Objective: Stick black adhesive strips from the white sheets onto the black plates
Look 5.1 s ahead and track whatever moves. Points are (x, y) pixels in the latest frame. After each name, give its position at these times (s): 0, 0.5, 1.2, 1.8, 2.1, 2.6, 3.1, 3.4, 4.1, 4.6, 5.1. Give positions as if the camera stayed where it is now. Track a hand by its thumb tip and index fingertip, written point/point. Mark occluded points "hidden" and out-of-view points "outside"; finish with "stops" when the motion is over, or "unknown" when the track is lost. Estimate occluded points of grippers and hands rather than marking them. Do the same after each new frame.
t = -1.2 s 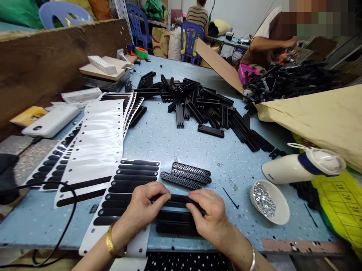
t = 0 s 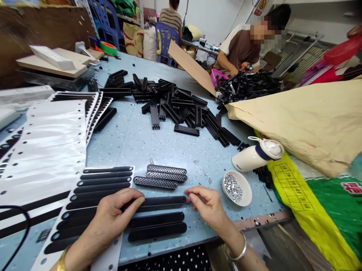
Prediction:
white sheet of black adhesive strips: (89, 215) (89, 215) (89, 215) outside outside outside (84, 251) (93, 219) (97, 205) stops
black adhesive strip: (84, 232) (84, 232) (84, 232) (84, 232) outside outside (161, 203) (157, 224) (177, 204) (177, 193) (179, 185)
left hand: (143, 198)/(146, 203) (145, 202)/(145, 202) (78, 240)/(79, 221) outside outside outside outside/(27, 268) (61, 215)/(64, 198) (144, 201)/(142, 199) (147, 201)/(147, 207) (145, 184)/(152, 183)
right hand: (192, 194)/(185, 194) (185, 195)/(180, 203) (186, 204)/(177, 201) outside outside outside (146, 210)/(147, 205) (145, 231)/(141, 226) (190, 210)/(184, 209) (179, 197)/(178, 197) (181, 188)/(180, 190)

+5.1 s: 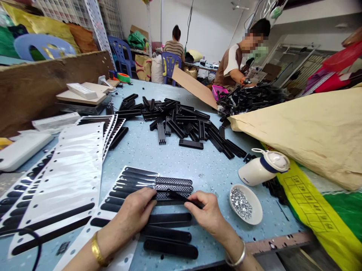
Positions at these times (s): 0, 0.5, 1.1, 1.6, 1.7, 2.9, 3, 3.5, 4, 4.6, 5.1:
black oblong plate: (169, 197) (170, 206) (168, 210) stops
black adhesive strip: (186, 199) (173, 203) (169, 205) stops
left hand: (154, 198)/(160, 197) (153, 208)/(157, 204) (153, 209)/(157, 207) (155, 208)/(158, 206) (155, 208)/(158, 207) (154, 208)/(159, 206) (154, 207)/(158, 206) (154, 208)/(158, 206) (153, 208)/(158, 204) (154, 208)/(159, 203) (155, 207)/(161, 204)
right hand: (187, 203)/(186, 205) (181, 206)/(178, 203) (178, 207)/(176, 204) (178, 206)/(176, 207) (178, 206)/(176, 207) (178, 206)/(175, 207) (178, 206)/(176, 206) (177, 206)/(175, 207) (178, 206)/(175, 207) (177, 206)/(175, 207) (178, 207)/(175, 203)

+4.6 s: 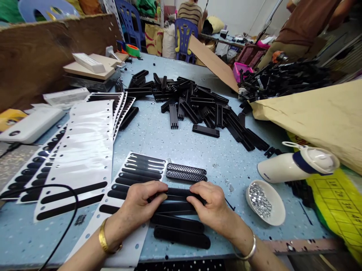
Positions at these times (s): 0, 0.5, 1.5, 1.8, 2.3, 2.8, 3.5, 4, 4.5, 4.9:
white sheet of black adhesive strips: (124, 202) (124, 202) (124, 202) (124, 202) (102, 234) (113, 266) (106, 223) (95, 96) (100, 182) (100, 182)
black oblong plate: (178, 195) (179, 195) (182, 193) (186, 195) stops
black adhesive strip: (128, 196) (128, 196) (128, 196) (128, 196) (128, 196) (142, 233) (188, 171) (202, 199) (195, 211) (186, 210)
left hand: (164, 194)/(170, 189) (167, 194)/(172, 190) (166, 191)/(172, 188) (138, 196)/(148, 179) outside outside outside outside (72, 212)/(66, 196) (175, 227)/(169, 238)
right hand: (190, 195)/(187, 195) (190, 196)/(187, 191) (202, 189)/(201, 194) (217, 199)/(209, 195) outside outside (147, 218)/(143, 218) (187, 252)/(180, 238) (183, 252)/(181, 241) (201, 248)/(195, 232)

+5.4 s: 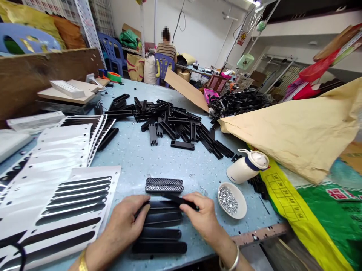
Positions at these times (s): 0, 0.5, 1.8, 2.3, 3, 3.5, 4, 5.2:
black oblong plate: (161, 207) (159, 216) stops
black oblong plate: (164, 189) (161, 190) (160, 201) stops
black adhesive strip: (161, 205) (159, 215) stops
black adhesive strip: (176, 199) (180, 192) (166, 202) (165, 202) (165, 202) (164, 202) stops
left hand: (147, 205)/(151, 201) (144, 193)/(147, 188) (143, 200)/(149, 198) (144, 200)/(149, 198) (145, 200)/(149, 198) (145, 200)/(149, 197) (145, 200)/(149, 197) (146, 200)/(150, 195)
right hand: (184, 206)/(181, 202) (182, 193)/(180, 190) (169, 198)/(165, 196) stops

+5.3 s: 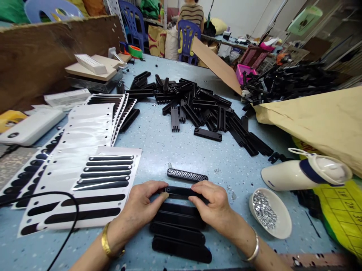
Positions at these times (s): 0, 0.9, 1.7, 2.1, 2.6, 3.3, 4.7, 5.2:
white sheet of black adhesive strips: (98, 184) (98, 184) (98, 184) (98, 184) (94, 194) (99, 241) (112, 215) (107, 171)
black oblong plate: (179, 193) (181, 193) (184, 192) (183, 193) (175, 201) stops
black adhesive strip: (182, 190) (182, 190) (184, 189) (183, 191) (175, 200) stops
black adhesive strip: (101, 186) (101, 186) (101, 186) (101, 186) (101, 186) (101, 186) (99, 232) (190, 177)
left hand: (166, 191)/(170, 186) (168, 187)/(171, 189) (168, 186)/(169, 188) (175, 190)/(173, 192) (97, 241)/(99, 220) outside unknown
right hand: (192, 194)/(188, 192) (194, 196)/(189, 189) (225, 189)/(216, 187) (200, 192)/(200, 200) (185, 218)/(178, 213) outside outside/(65, 259) (188, 224)/(188, 197)

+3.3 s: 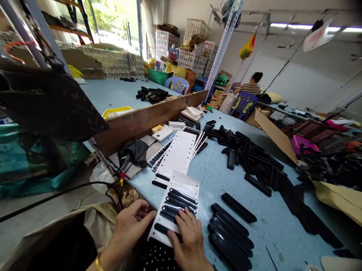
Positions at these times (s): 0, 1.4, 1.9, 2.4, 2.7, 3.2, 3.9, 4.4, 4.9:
white sheet of black adhesive strips: (177, 209) (183, 199) (185, 170) stops
black oblong plate: (239, 208) (239, 208) (239, 208) (239, 208) (239, 208) (236, 202) (233, 203) stops
black adhesive strip: (176, 212) (186, 203) (270, 205) (245, 211) (250, 208) (253, 204) (241, 201) stops
right hand: (172, 231)/(175, 218) (189, 201)/(190, 198) (270, 207)/(267, 199) (245, 217)/(245, 209) (261, 221)/(255, 213) (260, 208)/(255, 208) (246, 205)/(243, 207) stops

